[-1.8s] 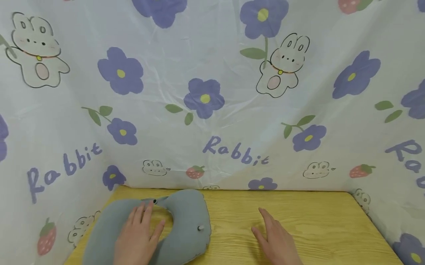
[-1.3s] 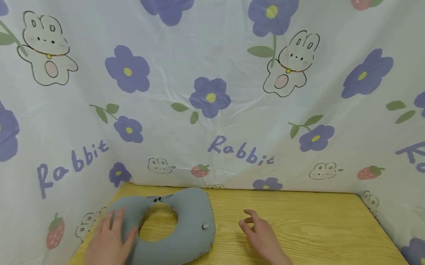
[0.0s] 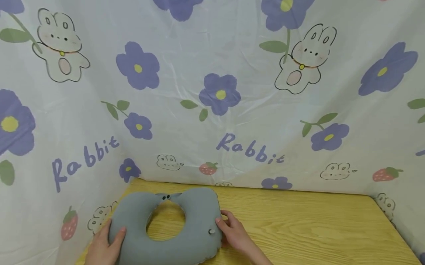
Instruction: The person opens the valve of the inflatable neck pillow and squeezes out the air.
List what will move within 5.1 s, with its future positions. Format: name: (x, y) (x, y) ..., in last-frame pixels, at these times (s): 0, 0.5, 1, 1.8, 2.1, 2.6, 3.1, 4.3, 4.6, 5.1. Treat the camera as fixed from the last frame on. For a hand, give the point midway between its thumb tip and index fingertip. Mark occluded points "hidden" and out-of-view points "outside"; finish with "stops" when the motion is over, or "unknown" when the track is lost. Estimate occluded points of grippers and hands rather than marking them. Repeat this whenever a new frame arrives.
gray inflatable neck pillow: (165, 246) (167, 246) (171, 248) (183, 248) (190, 248) (196, 249) (201, 249) (220, 250) (222, 251) (229, 252)
left hand: (113, 222) (116, 222) (119, 221) (131, 222) (138, 221) (145, 221) (149, 221) (168, 219) (171, 219) (178, 219)
right hand: (211, 212) (214, 212) (217, 214) (230, 217) (238, 218) (244, 220) (249, 220) (268, 225) (270, 226) (277, 227)

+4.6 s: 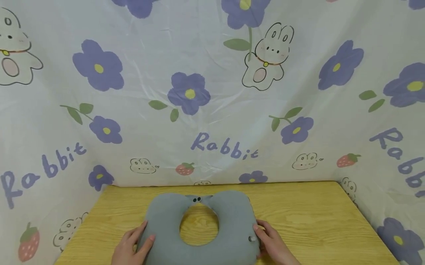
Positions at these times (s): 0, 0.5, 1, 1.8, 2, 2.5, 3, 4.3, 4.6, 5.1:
gray inflatable neck pillow: (199, 250) (206, 250) (212, 249) (221, 247) (223, 246) (226, 245) stops
left hand: (147, 224) (154, 223) (160, 223) (170, 219) (173, 218) (176, 218) (181, 217) (203, 238) stops
right hand: (247, 220) (254, 221) (259, 221) (270, 219) (272, 219) (275, 219) (276, 216) (270, 228) (274, 225) (274, 224)

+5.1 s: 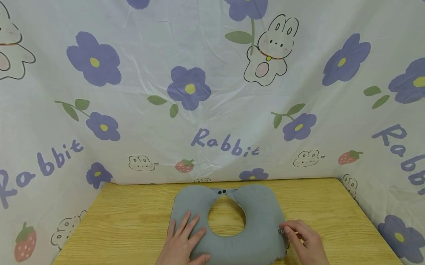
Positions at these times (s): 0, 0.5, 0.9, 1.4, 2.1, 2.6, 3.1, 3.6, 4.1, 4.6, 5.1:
left hand: (204, 238) (203, 225) (202, 199) (203, 194) (202, 195) (201, 195) (199, 196) (199, 201) (200, 206) stops
right hand: (275, 222) (269, 203) (248, 193) (242, 195) (241, 196) (241, 196) (242, 192) (243, 202) (243, 205) stops

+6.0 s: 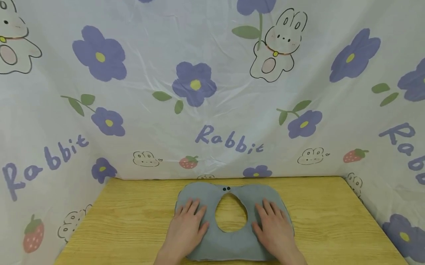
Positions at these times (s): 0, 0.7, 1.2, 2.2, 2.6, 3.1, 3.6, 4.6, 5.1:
left hand: (203, 214) (202, 214) (200, 216) (202, 225) (202, 226) (200, 227) (199, 229) (199, 237) (201, 236)
right hand: (248, 213) (247, 213) (249, 215) (250, 222) (250, 223) (251, 223) (253, 227) (254, 233) (251, 233)

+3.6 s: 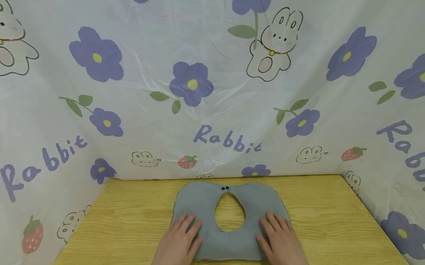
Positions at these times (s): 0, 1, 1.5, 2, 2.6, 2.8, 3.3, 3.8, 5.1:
left hand: (198, 229) (197, 236) (200, 236) (214, 244) (219, 258) (219, 258) (218, 253) (218, 214) (211, 187)
right hand: (251, 226) (252, 232) (249, 232) (241, 245) (239, 253) (238, 255) (240, 246) (249, 211) (237, 195)

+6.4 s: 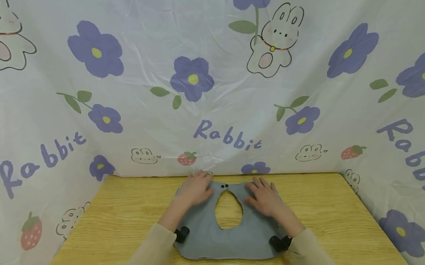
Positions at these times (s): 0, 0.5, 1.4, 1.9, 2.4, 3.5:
left hand: (208, 182) (208, 179) (206, 194) (206, 195) (204, 193) (203, 200)
right hand: (239, 190) (245, 183) (242, 197) (241, 198) (241, 198) (242, 202)

